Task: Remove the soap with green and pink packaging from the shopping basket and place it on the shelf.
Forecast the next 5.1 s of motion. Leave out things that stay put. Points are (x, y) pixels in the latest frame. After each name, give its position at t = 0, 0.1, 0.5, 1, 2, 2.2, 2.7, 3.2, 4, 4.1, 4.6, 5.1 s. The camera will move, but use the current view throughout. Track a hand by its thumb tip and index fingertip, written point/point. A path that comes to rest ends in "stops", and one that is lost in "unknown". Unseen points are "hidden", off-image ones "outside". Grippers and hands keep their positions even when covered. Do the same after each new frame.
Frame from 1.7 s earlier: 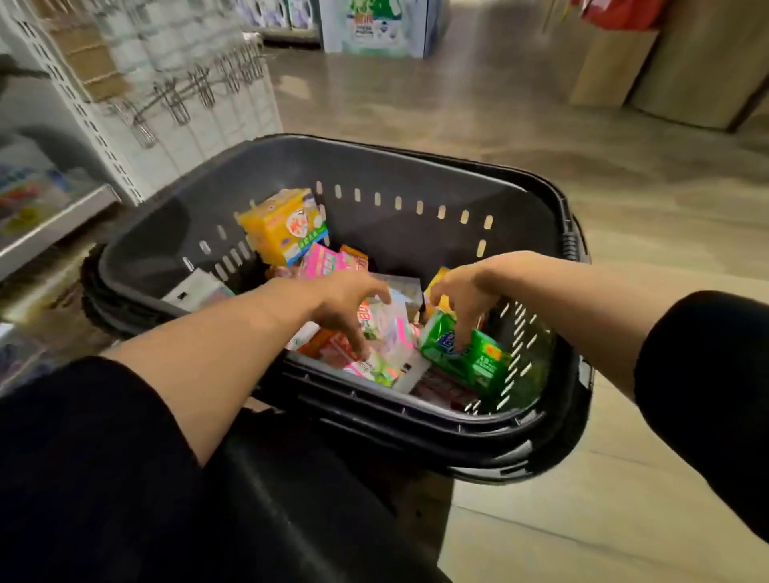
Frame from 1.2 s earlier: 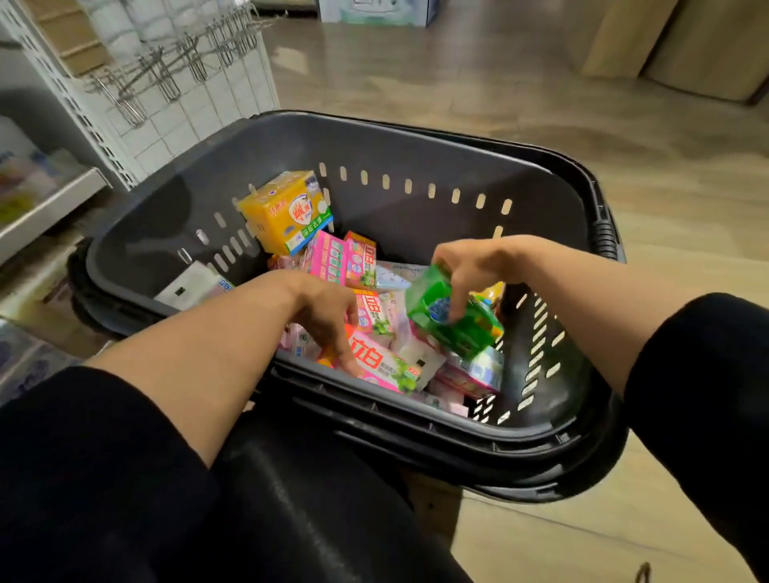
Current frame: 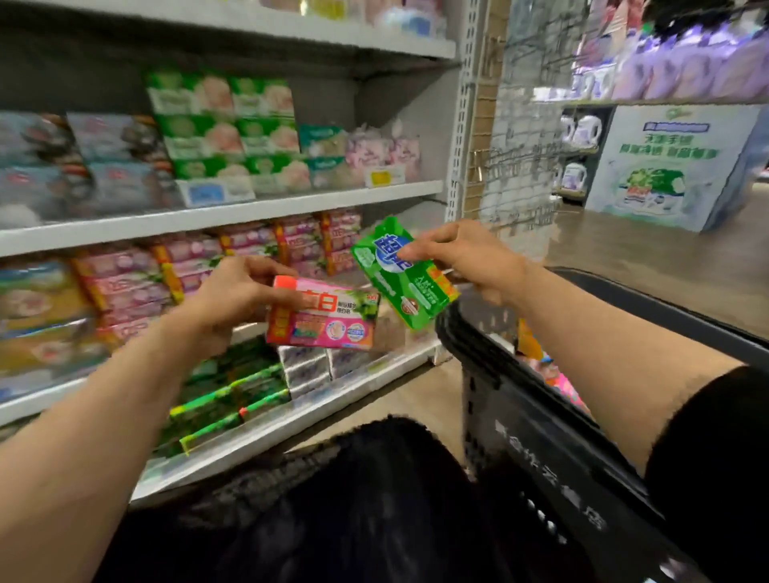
green and yellow soap pack: (404, 273) (324, 281) (35, 375) outside outside outside outside outside outside outside hidden hidden
pink soap pack: (324, 315) (244, 326) outside outside outside outside outside outside outside outside (99, 314) (131, 289)
left hand: (313, 314)/(306, 287) (237, 337)/(232, 300) outside outside outside outside outside outside outside outside (117, 309)/(95, 305) (132, 289)/(109, 279)
right hand: (395, 256)/(402, 260) (329, 260)/(335, 260) (46, 352)/(60, 335) outside outside outside outside outside outside outside (231, 323)/(236, 306) (219, 343)/(219, 303)

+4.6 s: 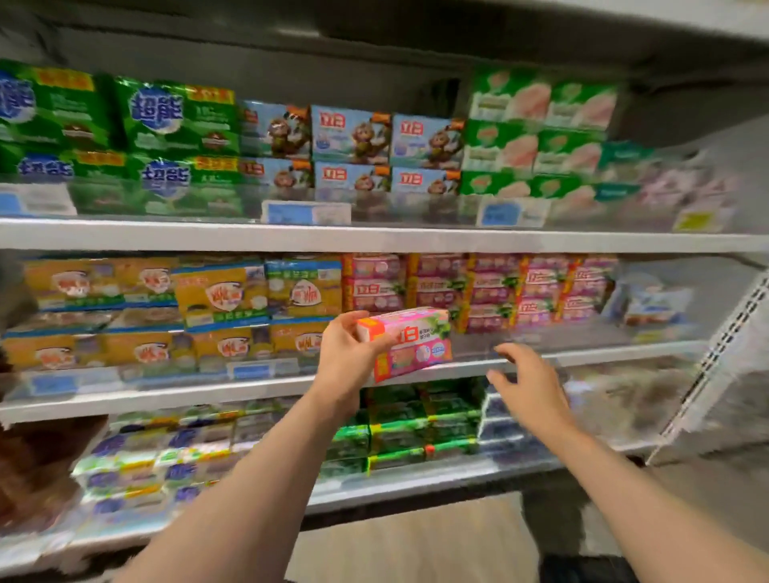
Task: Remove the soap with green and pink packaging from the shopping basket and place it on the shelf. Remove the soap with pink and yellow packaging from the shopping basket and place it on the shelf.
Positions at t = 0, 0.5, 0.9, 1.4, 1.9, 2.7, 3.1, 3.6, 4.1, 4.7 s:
pink soap pack: (406, 343) (403, 314) (396, 309) (382, 311) stops
left hand: (397, 329)/(369, 313) (400, 304)/(380, 287) (385, 315)/(385, 296) (378, 330)/(384, 284) (381, 350)/(381, 305) outside outside outside outside outside
right hand: (488, 370)/(492, 348) (460, 384)/(462, 335) (459, 380)/(458, 349) (453, 370)/(456, 336) (457, 378)/(458, 330) outside outside outside outside outside

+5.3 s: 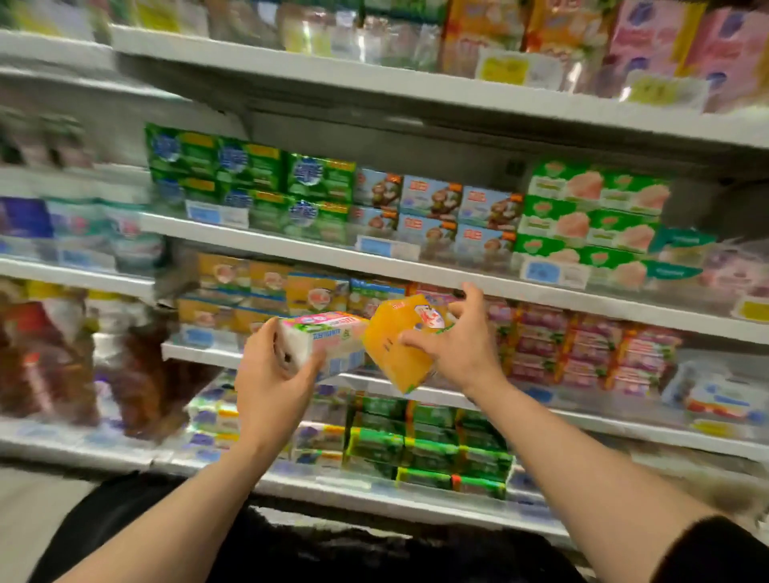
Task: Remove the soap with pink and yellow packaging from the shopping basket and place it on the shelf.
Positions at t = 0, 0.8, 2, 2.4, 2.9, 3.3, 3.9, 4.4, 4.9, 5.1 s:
yellow soap pack: (406, 339) (180, 290) (182, 326) (190, 313) (201, 281) (212, 278) stops
pink soap pack with white back: (322, 343) (110, 310) hidden hidden hidden (58, 514) (58, 514) (61, 528) (66, 453) (72, 413)
left hand: (323, 346)/(290, 327) (120, 303)/(95, 313) (159, 349)/(150, 332) (168, 292)/(167, 299) (158, 293)/(161, 284) (157, 358)/(160, 353) (38, 566)/(19, 548) (81, 567)/(39, 552) (46, 450)/(67, 466) (52, 409)/(85, 436)
right hand: (399, 335)/(459, 283) (138, 305)/(203, 266) (156, 349)/(169, 297) (168, 299)/(191, 282) (195, 286)/(221, 256) (227, 296)/(234, 304) (123, 510)/(123, 487) (102, 546)/(96, 511) (108, 481)/(113, 416) (112, 445)/(119, 375)

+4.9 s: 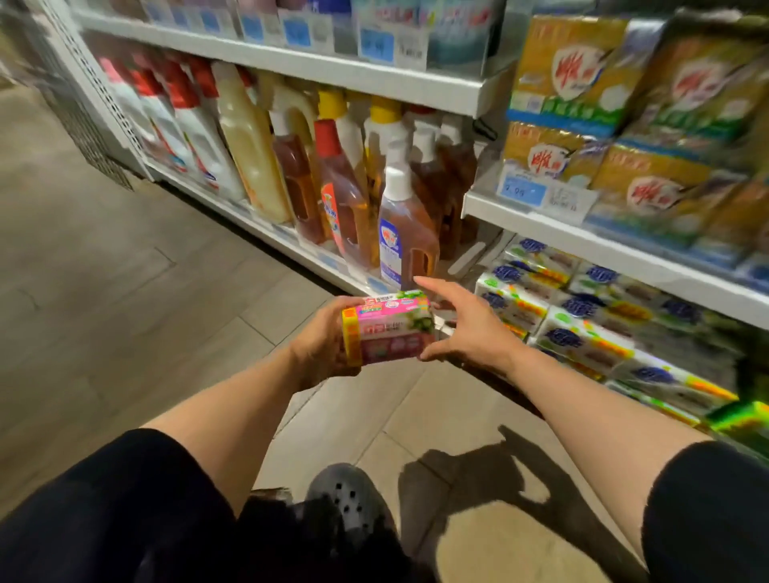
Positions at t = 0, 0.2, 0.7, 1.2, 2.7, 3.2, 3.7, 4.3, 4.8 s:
pink soap pack with white back: (388, 328) (412, 299) outside hidden hidden hidden outside outside outside
left hand: (359, 302)/(376, 324) (370, 266)/(401, 308) (680, 254)/(672, 285) outside outside outside outside outside outside
right hand: (417, 359)/(417, 280) (442, 342)/(446, 239) outside unknown

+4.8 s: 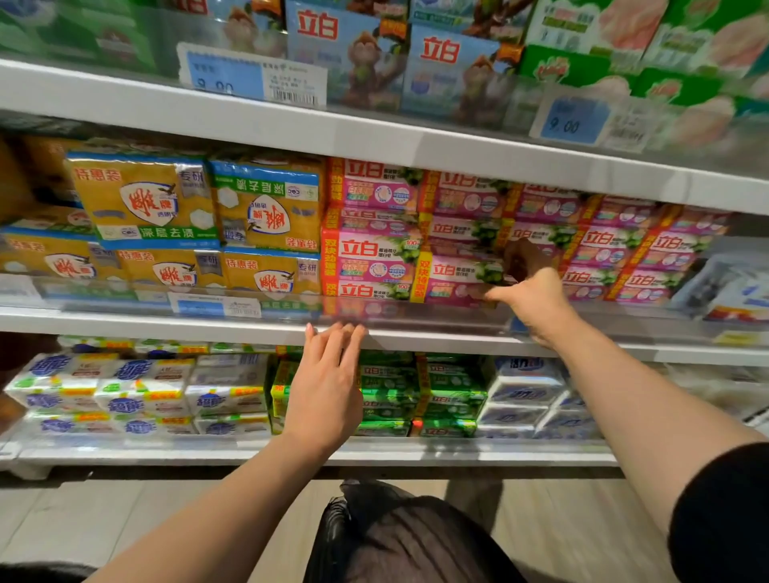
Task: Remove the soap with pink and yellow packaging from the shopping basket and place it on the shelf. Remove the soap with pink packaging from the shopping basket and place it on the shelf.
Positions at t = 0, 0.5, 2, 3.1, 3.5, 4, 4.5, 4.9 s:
pink soap pack with white back: (459, 276) (465, 273) hidden hidden hidden hidden (442, 296) (442, 296)
pink soap pack: hidden hidden hidden outside outside hidden outside (602, 295)
pink soap pack: hidden hidden outside outside outside outside (729, 400) (441, 332)
left hand: (347, 399)/(352, 334) (353, 403)/(354, 335) outside outside outside outside (695, 451)/(637, 337) (444, 365)/(404, 296)

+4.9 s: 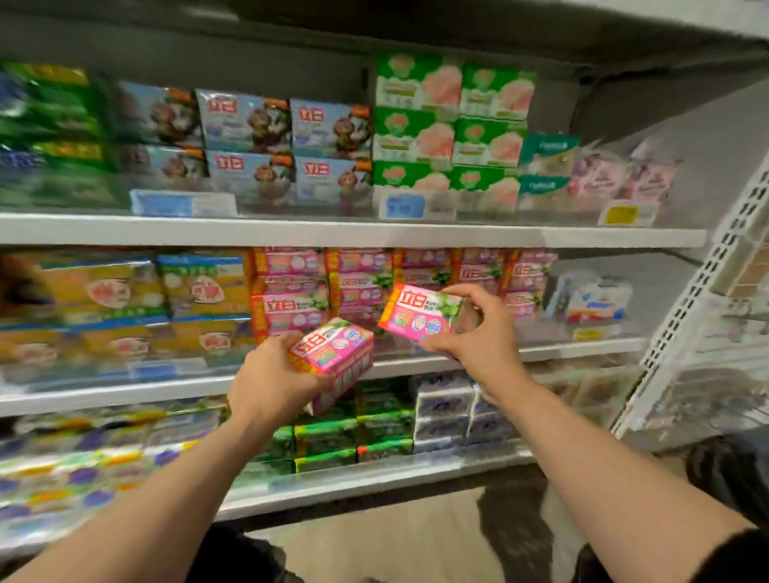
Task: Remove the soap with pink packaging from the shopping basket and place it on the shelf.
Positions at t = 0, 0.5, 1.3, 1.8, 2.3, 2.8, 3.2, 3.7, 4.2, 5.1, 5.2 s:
pink soap pack: (423, 315) (363, 295) (347, 287) (319, 276) (293, 271) (283, 271) (290, 272) (290, 272) (290, 272) (290, 272) hidden
pink soap pack: (333, 357) (300, 366) (279, 365) (271, 353) (263, 345) (284, 343) (366, 335) (454, 315) (481, 305) (491, 315) (491, 315)
left hand: (339, 381)/(312, 337) (298, 384)/(271, 338) (280, 382)/(254, 338) (273, 375)/(248, 327) (264, 377)/(241, 321) (280, 374)/(259, 318) (358, 366)/(342, 311) (439, 354)/(421, 302) (458, 360)/(447, 327) (535, 369)/(529, 338) (612, 388)/(612, 361)
right hand: (420, 345)/(440, 299) (365, 322)/(387, 279) (346, 317)/(384, 296) (335, 286)/(371, 273) (316, 279)/(337, 285) (320, 278)/(320, 269) (391, 300)/(396, 325) (463, 319)/(481, 304) (497, 325)/(501, 299) (608, 348)/(608, 333) (706, 362)/(702, 345)

